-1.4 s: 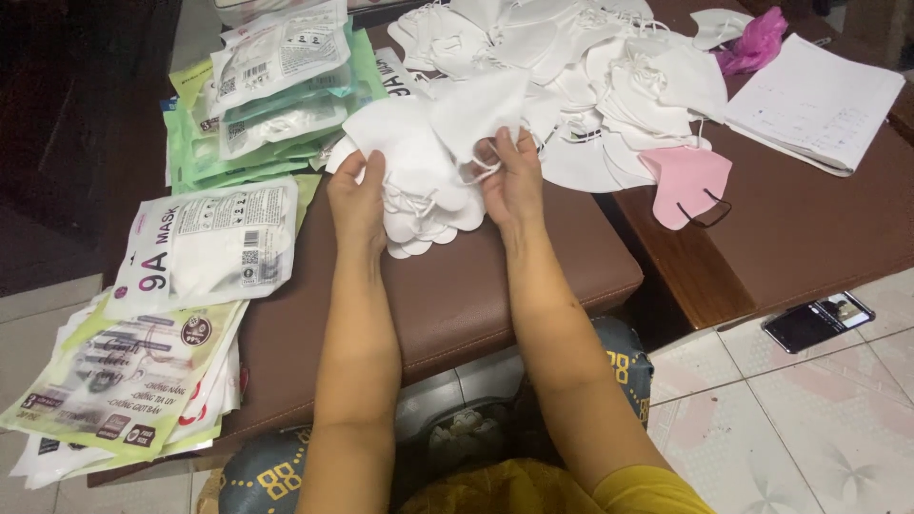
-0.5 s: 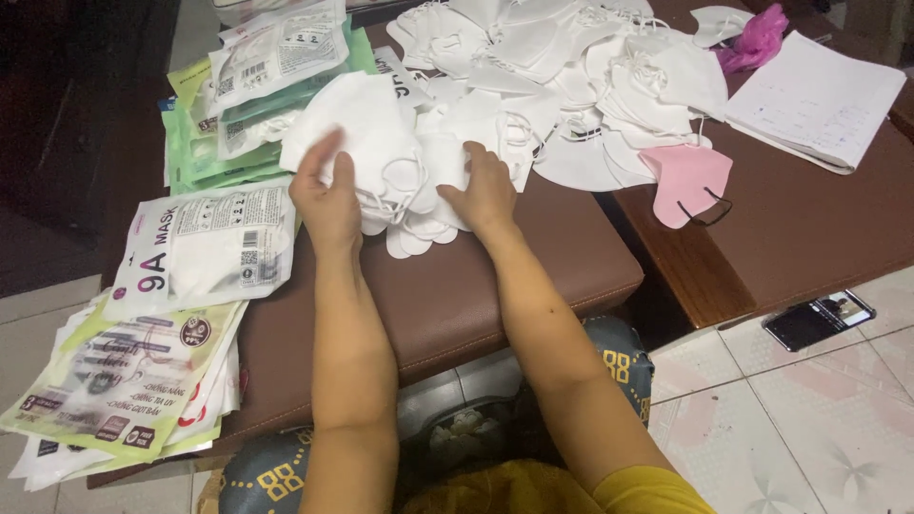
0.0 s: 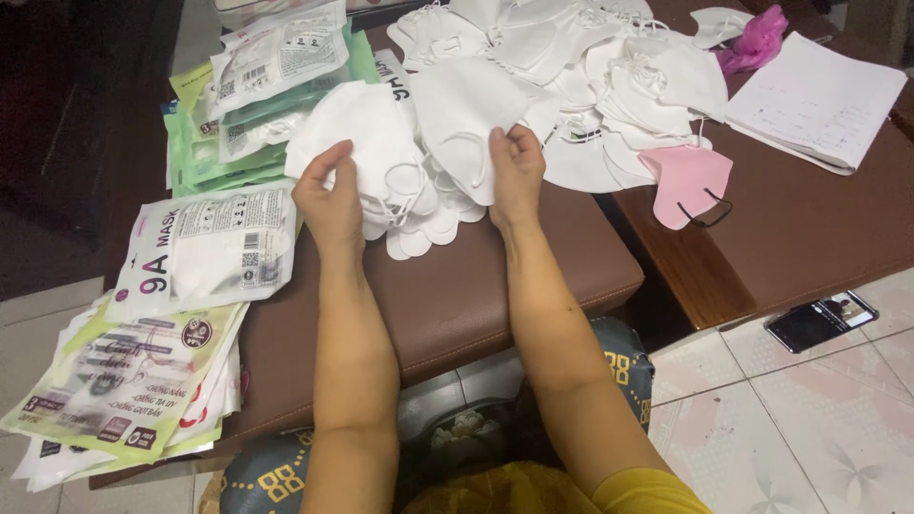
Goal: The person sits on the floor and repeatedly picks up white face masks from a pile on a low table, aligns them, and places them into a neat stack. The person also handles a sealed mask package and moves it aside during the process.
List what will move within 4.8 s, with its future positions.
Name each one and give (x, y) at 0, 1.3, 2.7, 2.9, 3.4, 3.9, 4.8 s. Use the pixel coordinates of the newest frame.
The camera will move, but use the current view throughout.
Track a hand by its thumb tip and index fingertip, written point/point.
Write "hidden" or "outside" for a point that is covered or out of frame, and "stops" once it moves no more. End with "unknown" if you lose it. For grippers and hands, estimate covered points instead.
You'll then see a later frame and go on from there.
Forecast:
stack of white face masks: (360, 147) (406, 166) (409, 149) (393, 148) (387, 150) (418, 170) (339, 141)
white face mask: (471, 117) (424, 143) hidden hidden hidden hidden hidden
white face mask: hidden hidden hidden (476, 135) (464, 138) (434, 145) hidden
left hand: (349, 161)/(346, 144) (381, 139)/(396, 151) (402, 147)/(388, 148) (379, 146)/(367, 144) (367, 150)/(357, 145) (402, 156)/(385, 146) (324, 147)/(265, 137)
right hand: (497, 130)/(498, 129) (464, 147)/(469, 145) (451, 156)/(455, 158) (467, 156)/(475, 147) (492, 142)/(501, 138) (477, 137)/(487, 131) (431, 188)/(454, 155)

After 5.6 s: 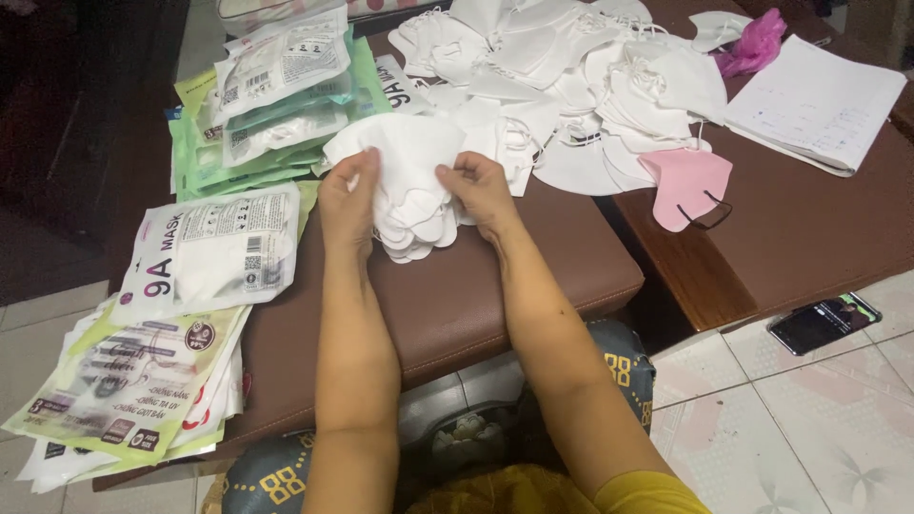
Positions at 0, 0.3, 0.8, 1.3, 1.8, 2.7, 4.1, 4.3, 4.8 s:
stack of white face masks: (400, 164) (365, 164) (349, 161) (391, 179) (354, 165) (354, 166) (340, 161) (315, 156) (346, 165)
white face mask: hidden (456, 153) (462, 148) (412, 168) hidden hidden hidden hidden hidden
white face mask: hidden hidden hidden hidden (435, 156) (454, 171) hidden hidden hidden
white face mask: hidden hidden hidden hidden hidden hidden hidden (412, 179) (430, 138)
left hand: (378, 154)/(376, 155) (351, 166)/(297, 129) (330, 168)/(324, 150) (391, 165)/(380, 160) (332, 165)/(320, 142) (335, 169)/(335, 151) (320, 150)/(302, 149) (284, 151)/(262, 145) (325, 162)/(259, 123)
right hand: (436, 169)/(447, 175) (450, 169)/(471, 154) (511, 142)/(513, 137) (474, 142)/(472, 144) (435, 187)/(442, 162) (493, 138)/(490, 118) (423, 184)/(424, 164) (416, 206)/(425, 176) (445, 157)/(451, 148)

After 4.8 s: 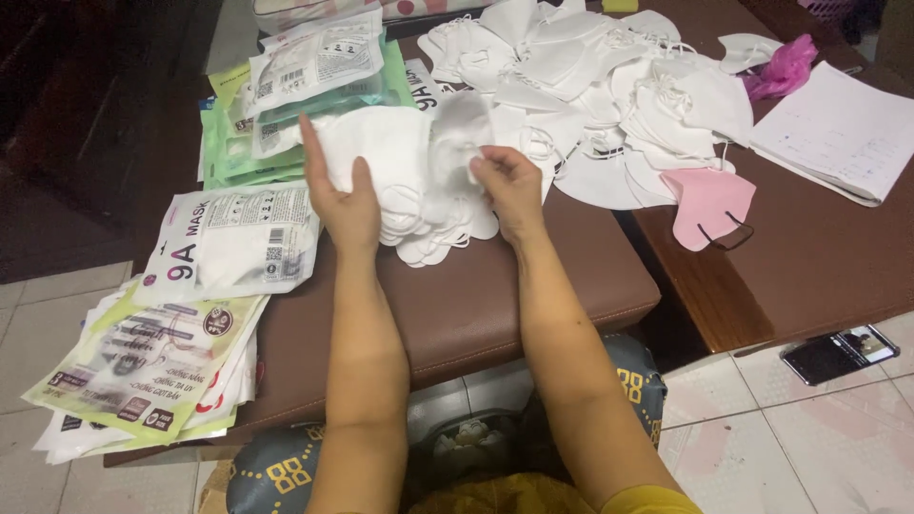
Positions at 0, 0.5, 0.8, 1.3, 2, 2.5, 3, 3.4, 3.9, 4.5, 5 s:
stack of white face masks: (377, 164) (415, 184) (360, 159) (391, 171) (411, 179) (367, 160) (391, 181) (397, 182) (411, 184) (412, 176) (433, 182)
white face mask: (460, 143) (412, 161) hidden hidden hidden hidden hidden hidden hidden hidden hidden
white face mask: hidden hidden (447, 181) (482, 140) (421, 157) hidden hidden hidden hidden hidden hidden
white face mask: hidden hidden hidden hidden hidden (462, 157) (480, 161) (485, 180) (502, 146) hidden hidden
white face mask: hidden hidden hidden hidden hidden hidden hidden hidden hidden (499, 153) (543, 109)
left hand: (356, 160)/(298, 118) (406, 160)/(399, 160) (335, 152)/(311, 141) (373, 168)/(358, 140) (401, 152)/(384, 148) (332, 160)/(303, 133) (366, 174)/(368, 151) (377, 174)/(373, 152) (389, 166)/(386, 155) (383, 151)/(381, 158) (408, 167)/(409, 174)
right hand: (473, 163)/(480, 154) (442, 174)/(447, 163) (447, 203)/(456, 173) (501, 144)/(503, 147) (457, 176)/(459, 176) (443, 205)/(461, 165) (505, 161)/(512, 157) (505, 177)/(514, 175) (541, 146)/(540, 152) (496, 169)/(527, 131) (578, 114)/(577, 113)

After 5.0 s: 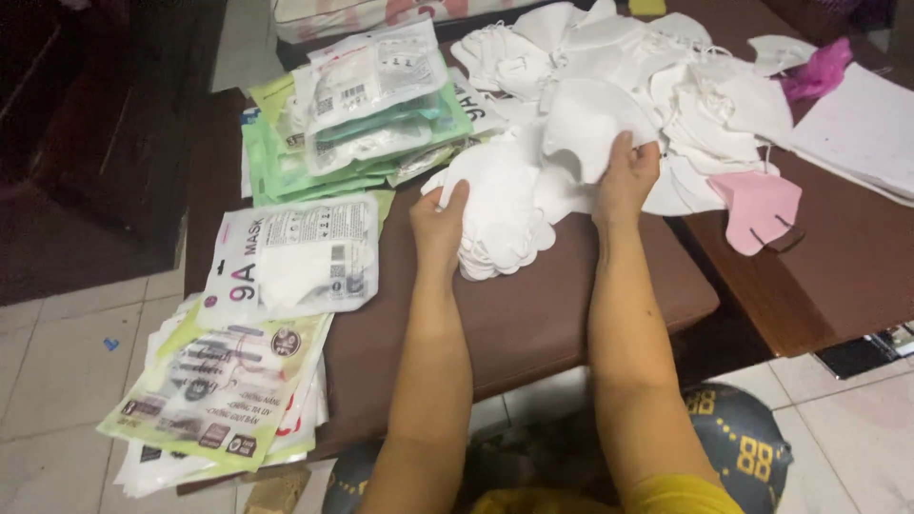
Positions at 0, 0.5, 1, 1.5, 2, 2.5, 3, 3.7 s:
stack of white face masks: (488, 197) (503, 204) (469, 196) (488, 194) (478, 194) (446, 183) (477, 199) (448, 174)
white face mask: (593, 126) (511, 185) hidden hidden hidden hidden hidden hidden
white face mask: hidden hidden (537, 180) (566, 144) (489, 168) hidden hidden hidden
white face mask: hidden hidden hidden hidden hidden (507, 189) (504, 169) (447, 149)
left hand: (465, 184)/(463, 190) (502, 183)/(486, 184) (455, 180)/(437, 180) (477, 180)/(459, 184) (459, 169)/(440, 172) (425, 174)/(418, 166) (463, 167)/(442, 176) (422, 176)/(409, 172)
right hand: (628, 129)/(625, 129) (540, 167)/(543, 176) (529, 208)/(537, 189) (599, 147)/(597, 146) (553, 163)/(553, 170) (515, 200)/(522, 183) (525, 180)/(532, 175) (515, 206)/(532, 179)

